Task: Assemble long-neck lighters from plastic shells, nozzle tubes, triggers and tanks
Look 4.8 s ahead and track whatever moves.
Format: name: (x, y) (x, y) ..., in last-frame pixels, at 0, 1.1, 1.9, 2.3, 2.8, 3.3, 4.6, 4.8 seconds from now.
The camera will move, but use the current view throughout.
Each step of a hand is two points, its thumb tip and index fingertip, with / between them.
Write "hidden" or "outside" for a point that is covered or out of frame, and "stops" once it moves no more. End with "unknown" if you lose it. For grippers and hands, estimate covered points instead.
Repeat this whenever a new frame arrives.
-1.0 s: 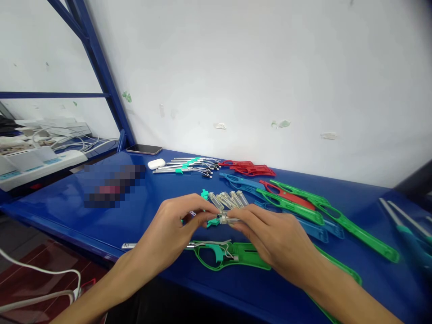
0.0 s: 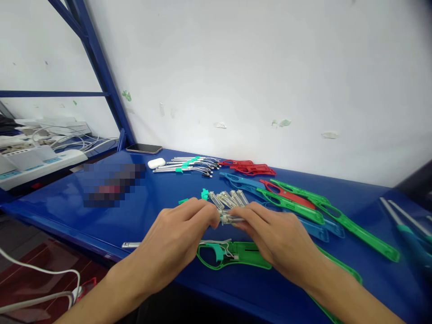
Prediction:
clear fuel tank: (232, 219) (233, 229) (233, 223) (247, 228) (243, 235) (241, 236) stops
left hand: (198, 218)/(212, 227) (195, 232)/(209, 248) (212, 219)/(209, 231) (225, 241)/(228, 247) (225, 236)/(227, 246) (225, 237)/(228, 249) (229, 242)/(228, 250) (229, 241)/(228, 249)
right hand: (237, 223)/(231, 214) (242, 222)/(231, 226) (243, 218)/(232, 222) (252, 212)/(272, 237) (243, 217)/(268, 242) (242, 218)/(266, 244) stops

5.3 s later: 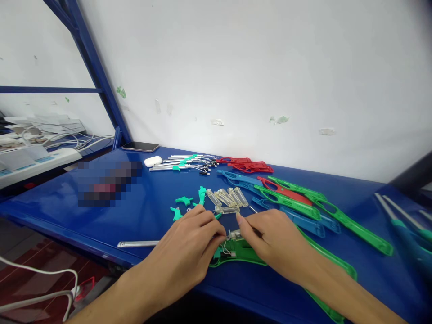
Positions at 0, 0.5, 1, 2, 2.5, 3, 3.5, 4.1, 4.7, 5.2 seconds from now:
clear fuel tank: (236, 235) (235, 233) (237, 231) (236, 232) (237, 231) (237, 231) (246, 232) (248, 240) (250, 244) (242, 248)
left hand: (222, 234)/(225, 245) (221, 233)/(224, 244) (220, 231)/(224, 240) (222, 234)/(225, 243) (223, 232)/(224, 238) (224, 232)/(225, 239) (206, 233)/(212, 233) (196, 245)/(207, 258) (191, 250)/(221, 261) (214, 258)/(220, 262)
right hand: (236, 217)/(262, 243) (235, 214)/(255, 244) (237, 213)/(260, 241) (237, 214)/(258, 242) (236, 212)/(261, 237) (235, 213)/(253, 242) (233, 231)/(239, 238) (234, 249)/(241, 245) (242, 254)/(237, 253) (247, 247)/(239, 260)

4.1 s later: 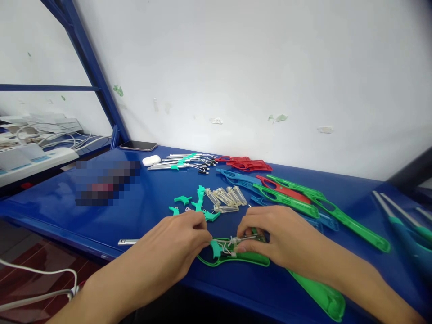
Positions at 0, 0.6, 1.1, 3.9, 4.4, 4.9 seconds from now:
clear fuel tank: (246, 238) (249, 242) (241, 246) (244, 250) hidden hidden
green plastic cover shell: (316, 292) (316, 292) (316, 292) (235, 235) (234, 251) (232, 251)
left hand: (194, 244)/(206, 257) (190, 249)/(220, 259) (213, 257)/(219, 261) (194, 232)/(202, 233) unknown
right hand: (233, 247)/(240, 244) (241, 252)/(236, 252) (246, 246)/(238, 259) (264, 245)/(264, 221) (254, 259)/(255, 239) (255, 260)/(254, 243)

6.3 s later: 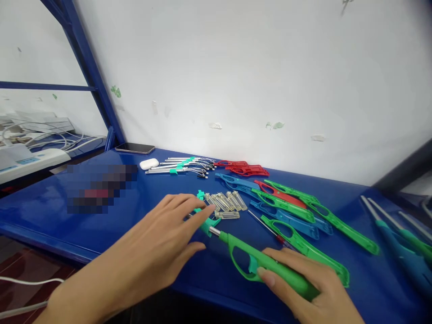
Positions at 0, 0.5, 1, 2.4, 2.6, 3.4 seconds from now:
green lighter shell with metal nozzle and teal trigger: (248, 265) (251, 274) (255, 276) (231, 264) (230, 258) (223, 257)
green plastic cover shell: (266, 264) (268, 273) (272, 272) (250, 259) (249, 257) (242, 262)
left hand: (203, 238)/(219, 217) (220, 256)/(213, 267) (213, 245)/(226, 258) (216, 257)/(225, 262) (214, 258)/(222, 258) (195, 214)/(201, 224)

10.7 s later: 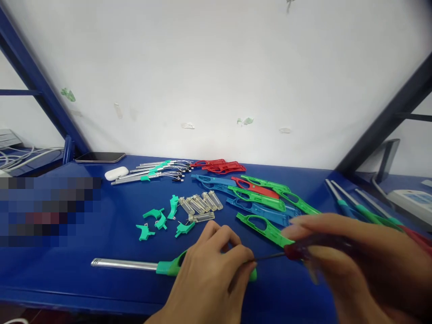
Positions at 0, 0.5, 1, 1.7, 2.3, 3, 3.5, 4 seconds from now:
green lighter shell with metal nozzle and teal trigger: (177, 265) (186, 264) stops
red-handled screwdriver: (292, 252) (273, 243) (269, 243) (261, 246) (264, 244) stops
left hand: (247, 256)/(256, 268) (250, 257)/(256, 270) (249, 276)/(258, 258) (252, 272)/(257, 267) stops
right hand: (302, 237)/(292, 227) (269, 221)/(260, 220) (265, 227)/(256, 218) (258, 246)/(253, 236) (262, 238)/(253, 227) (273, 232)/(250, 227) (267, 239)/(250, 227) (266, 240)/(258, 231)

